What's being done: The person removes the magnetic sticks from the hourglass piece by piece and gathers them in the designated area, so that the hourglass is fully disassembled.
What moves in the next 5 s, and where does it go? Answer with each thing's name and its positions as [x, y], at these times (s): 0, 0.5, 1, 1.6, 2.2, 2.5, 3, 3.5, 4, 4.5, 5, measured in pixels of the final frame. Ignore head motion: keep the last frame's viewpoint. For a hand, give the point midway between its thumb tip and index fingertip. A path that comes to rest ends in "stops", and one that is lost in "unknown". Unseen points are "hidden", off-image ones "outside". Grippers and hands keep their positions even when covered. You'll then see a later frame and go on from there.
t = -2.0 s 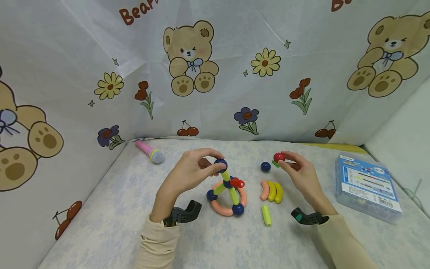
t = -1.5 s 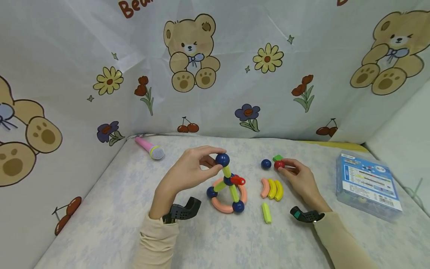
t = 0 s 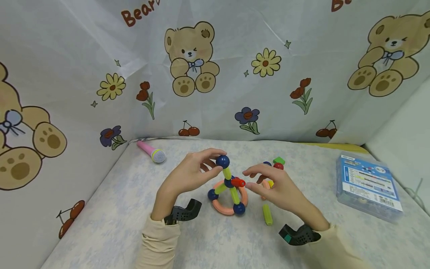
red magnetic stick: [238, 182] [237, 183] [239, 181] [243, 183] [260, 178] [270, 185] [273, 202] [273, 212] [272, 215] stops
right hand: [249, 181] [240, 187] [242, 184] [246, 183] [265, 176] [274, 182] [275, 199] [275, 207] [273, 210] [272, 212] [265, 199]

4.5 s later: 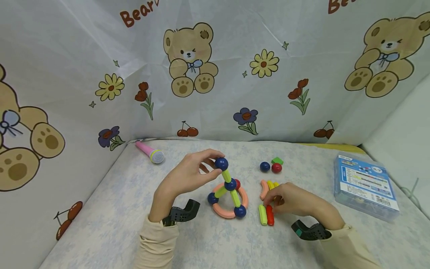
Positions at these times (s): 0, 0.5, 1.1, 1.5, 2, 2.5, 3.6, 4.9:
blue magnetic ball: [222, 164] [222, 164] [230, 165] [234, 166] [239, 165] [243, 169] [255, 161] [289, 164]
light green magnetic stick: [226, 176] [226, 176] [231, 178] [233, 179] [234, 176] stops
left hand: [226, 167] [227, 166] [232, 168] [235, 171] [236, 180] [238, 181] [238, 180] [237, 184]
right hand: [271, 212] [264, 199] [253, 181] [247, 174] [246, 172] [247, 173] [259, 164] [294, 164]

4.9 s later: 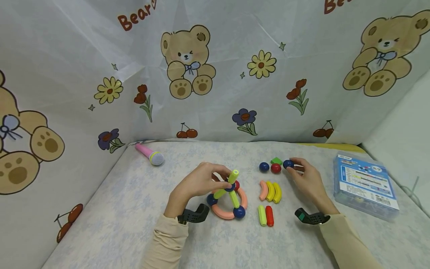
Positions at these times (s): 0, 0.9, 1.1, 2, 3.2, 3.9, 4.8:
right hand: [293, 164] [290, 169] [289, 169] [281, 160] [243, 180] [243, 179] [245, 182]

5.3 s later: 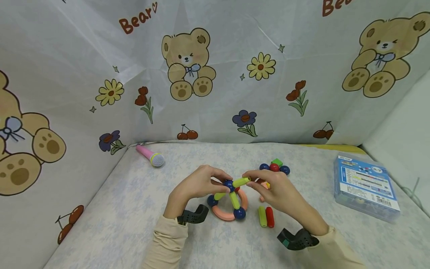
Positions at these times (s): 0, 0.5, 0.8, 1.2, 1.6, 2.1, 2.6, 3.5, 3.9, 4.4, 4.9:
light green magnetic stick: [241, 182] [244, 185] [254, 187] [266, 194] [274, 205] [278, 213] [278, 217] stops
left hand: [234, 187] [234, 187] [234, 188] [234, 188] [234, 188] [234, 188] [234, 188] [234, 188] [232, 189] [222, 200] [222, 199]
right hand: [249, 183] [251, 183] [260, 185] [270, 190] [276, 201] [279, 208] [279, 211] [279, 215] [266, 204] [248, 191] [230, 189]

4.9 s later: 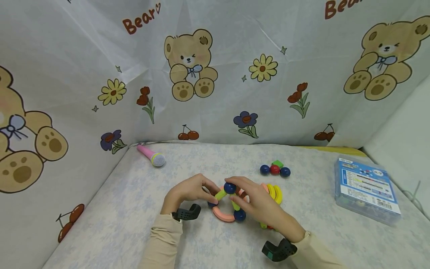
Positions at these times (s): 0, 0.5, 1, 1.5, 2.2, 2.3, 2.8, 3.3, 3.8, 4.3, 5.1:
blue magnetic ball: [230, 188] [230, 188] [230, 188] [229, 187] [234, 183] [234, 184] [235, 183] [244, 179] [273, 163] [296, 164] [296, 173]
right hand: [231, 190] [231, 190] [231, 190] [231, 190] [236, 185] [236, 185] [236, 182] [245, 180] [276, 164] [297, 163] [298, 172]

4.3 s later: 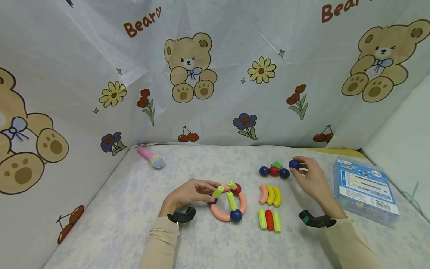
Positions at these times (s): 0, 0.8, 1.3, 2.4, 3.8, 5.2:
blue magnetic ball: [294, 165] [295, 174] stops
light green magnetic stick: [232, 185] [232, 185] [232, 185] [231, 192] [236, 196] [247, 187]
right hand: [296, 164] [297, 173] [296, 169] [236, 196] [237, 199] [246, 188]

